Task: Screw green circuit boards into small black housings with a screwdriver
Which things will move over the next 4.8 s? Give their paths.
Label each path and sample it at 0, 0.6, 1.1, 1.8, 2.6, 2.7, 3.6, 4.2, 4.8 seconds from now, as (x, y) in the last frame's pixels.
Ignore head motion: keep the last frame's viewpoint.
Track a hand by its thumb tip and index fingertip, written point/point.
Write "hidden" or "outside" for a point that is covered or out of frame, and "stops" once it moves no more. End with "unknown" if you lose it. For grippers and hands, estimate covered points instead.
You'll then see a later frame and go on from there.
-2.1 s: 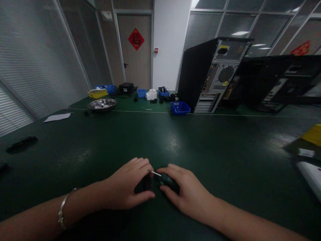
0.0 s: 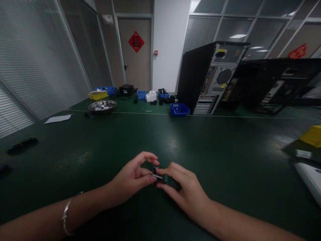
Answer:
green-handled screwdriver: (167, 179) (169, 180) (168, 184) (171, 171) (170, 175) (170, 176) (170, 178) (168, 181) (173, 174)
small black housing: (155, 175) (137, 146) (99, 128) (143, 152) (148, 166) (147, 166) (148, 167) (150, 164) (150, 163)
small green circuit board: hidden hidden hidden (141, 152) (148, 164) (148, 164) (148, 164) (151, 161) (151, 159)
left hand: (157, 179)/(157, 161) (137, 145)/(139, 139) (96, 121)/(98, 120) (145, 155)/(148, 149) (150, 169)/(155, 163) (150, 170)/(156, 164) (152, 170)/(156, 164) (150, 162)/(154, 156) (149, 162)/(153, 158)
right hand: (159, 184)/(155, 175) (163, 185)/(156, 173) (160, 193)/(155, 180) (166, 174)/(157, 160) (165, 177)/(154, 165) (165, 178)/(154, 165) (165, 180)/(154, 167) (164, 186)/(153, 169) (168, 176)/(157, 161)

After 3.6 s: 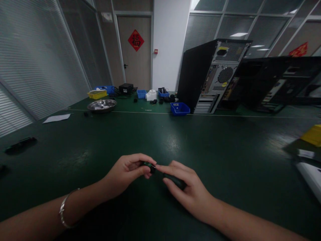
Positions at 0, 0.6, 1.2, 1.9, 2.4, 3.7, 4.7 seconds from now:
green-handled screwdriver: (172, 179) (169, 182) (174, 175) (172, 178) (172, 179) (169, 185) (170, 187)
small black housing: (149, 167) (150, 165) (150, 163) (152, 168) (151, 168) (150, 179) (153, 186)
small green circuit board: (149, 165) (151, 161) (152, 159) (152, 167) (151, 165) (158, 187) (157, 189)
left hand: (152, 170)/(156, 165) (150, 162)/(155, 156) (150, 162)/(154, 159) (150, 171)/(151, 167) (152, 169)/(151, 165) (152, 191)/(156, 173) (159, 204)/(161, 180)
right hand: (166, 180)/(154, 167) (165, 187)/(153, 169) (169, 176)/(158, 162) (167, 180)/(155, 165) (166, 182)/(155, 168) (161, 194)/(157, 185) (158, 195)/(156, 188)

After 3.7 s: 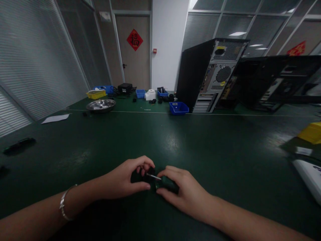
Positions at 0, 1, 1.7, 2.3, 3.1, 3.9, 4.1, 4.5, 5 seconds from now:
green-handled screwdriver: (167, 183) (168, 184) (170, 178) (169, 183) (167, 179) (167, 179) (173, 172) (178, 165) (177, 165)
small black housing: (148, 177) (152, 184) (131, 140) (126, 138) (122, 136) (124, 140) (129, 145) (134, 154) (135, 156)
left hand: (150, 189)/(155, 172) (158, 202)/(160, 178) (132, 140)/(134, 135) unknown
right hand: (159, 191)/(156, 183) (157, 193)/(155, 186) (163, 181)/(156, 168) (161, 189)/(153, 181) (159, 184)/(153, 181) (161, 186)/(154, 180) (167, 178)/(162, 171) (169, 170)/(167, 163) (168, 168)/(166, 160)

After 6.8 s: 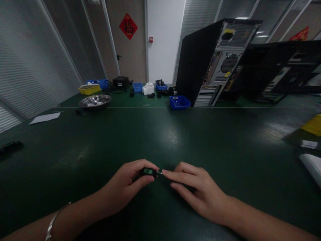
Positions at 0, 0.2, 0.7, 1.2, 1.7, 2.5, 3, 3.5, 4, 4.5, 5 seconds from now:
green-handled screwdriver: (177, 181) (178, 185) (177, 186) (177, 188) (175, 190) (180, 184) (182, 181) (181, 192) (179, 190) (178, 188) (178, 183)
small black housing: (150, 173) (153, 177) (151, 178) (152, 176) (151, 177) (139, 162) (146, 162) (152, 179) (153, 178) (152, 175) (150, 174)
small green circuit board: (148, 171) (152, 175) (151, 176) (150, 174) (150, 175) (138, 160) (143, 163) (150, 177) (151, 176) (151, 172) (148, 170)
left hand: (153, 178)/(160, 173) (156, 182)/(163, 177) (157, 183)/(163, 177) (156, 180)/(162, 179) (156, 183)/(161, 178) (142, 168)/(143, 158) (147, 168)/(152, 152) (153, 184)/(164, 176) (153, 181)/(163, 177) (154, 176)/(162, 174) (151, 174)/(158, 174)
right hand: (175, 186)/(160, 173) (175, 188)/(160, 173) (173, 188)/(158, 176) (171, 189)/(156, 176) (169, 191)/(154, 178) (173, 190)/(166, 174) (175, 185)/(166, 171) (174, 194)/(159, 182) (171, 194)/(159, 179) (170, 191)/(158, 177) (170, 186)/(160, 173)

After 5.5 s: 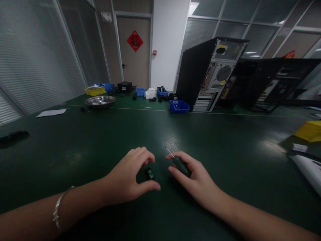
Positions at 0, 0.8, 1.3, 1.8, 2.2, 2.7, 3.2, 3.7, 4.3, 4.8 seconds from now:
green-handled screwdriver: (179, 163) (176, 172) (168, 178) (176, 168) (177, 167) (181, 161) (178, 170) (183, 163) (170, 185) (184, 166)
small black housing: (148, 174) (153, 174) (152, 177) (161, 173) (163, 174) (160, 169) (156, 184) (154, 167) (151, 157) (157, 171)
small green circuit board: (150, 174) (161, 179) (160, 184) (167, 175) (169, 168) (172, 161) hidden hidden (154, 185) (167, 165)
left hand: (160, 187)/(155, 167) (159, 195)/(166, 168) (157, 192)/(160, 175) (165, 193)/(169, 167) (166, 193)/(172, 166) (165, 187)/(170, 161) (158, 196)/(174, 177) (159, 178)/(164, 162) (156, 163)/(158, 153) (163, 183)/(168, 167)
right hand: (170, 168)/(165, 160) (169, 176)/(169, 173) (163, 190)/(159, 179) (169, 174)/(167, 165) (167, 173)/(165, 165) (169, 169)/(170, 154) (170, 178)/(172, 142) (175, 165)/(174, 161) (162, 191)/(154, 182) (171, 168)/(173, 168)

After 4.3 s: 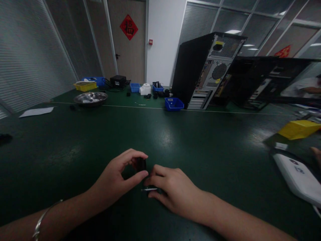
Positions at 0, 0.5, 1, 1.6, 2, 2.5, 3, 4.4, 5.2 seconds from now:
green-handled screwdriver: (160, 190) (173, 173) (175, 174) (180, 172) (182, 170) (185, 167) (176, 179) (170, 188) (166, 168)
small black housing: (140, 165) (146, 180) (150, 188) (149, 184) (148, 186) (150, 189) (150, 181) (148, 176) (140, 166)
small green circuit board: (143, 190) (157, 172) (160, 172) (161, 172) (163, 174) (167, 170) (156, 180) (153, 180) (139, 163)
left hand: (145, 171)/(148, 160) (151, 192)/(157, 175) (153, 205)/(165, 178) (151, 198)/(163, 175) (151, 202)/(163, 178) (147, 197)/(161, 174) (158, 207)/(154, 174) (155, 186)/(155, 172) (143, 162)/(146, 158)
right hand: (151, 197)/(144, 187) (160, 175)/(162, 176) (162, 172)/(158, 174) (163, 174)/(153, 168) (166, 178)/(154, 171) (166, 177)/(164, 166) (153, 188)/(154, 178) (154, 189)/(148, 177) (165, 176)/(157, 163)

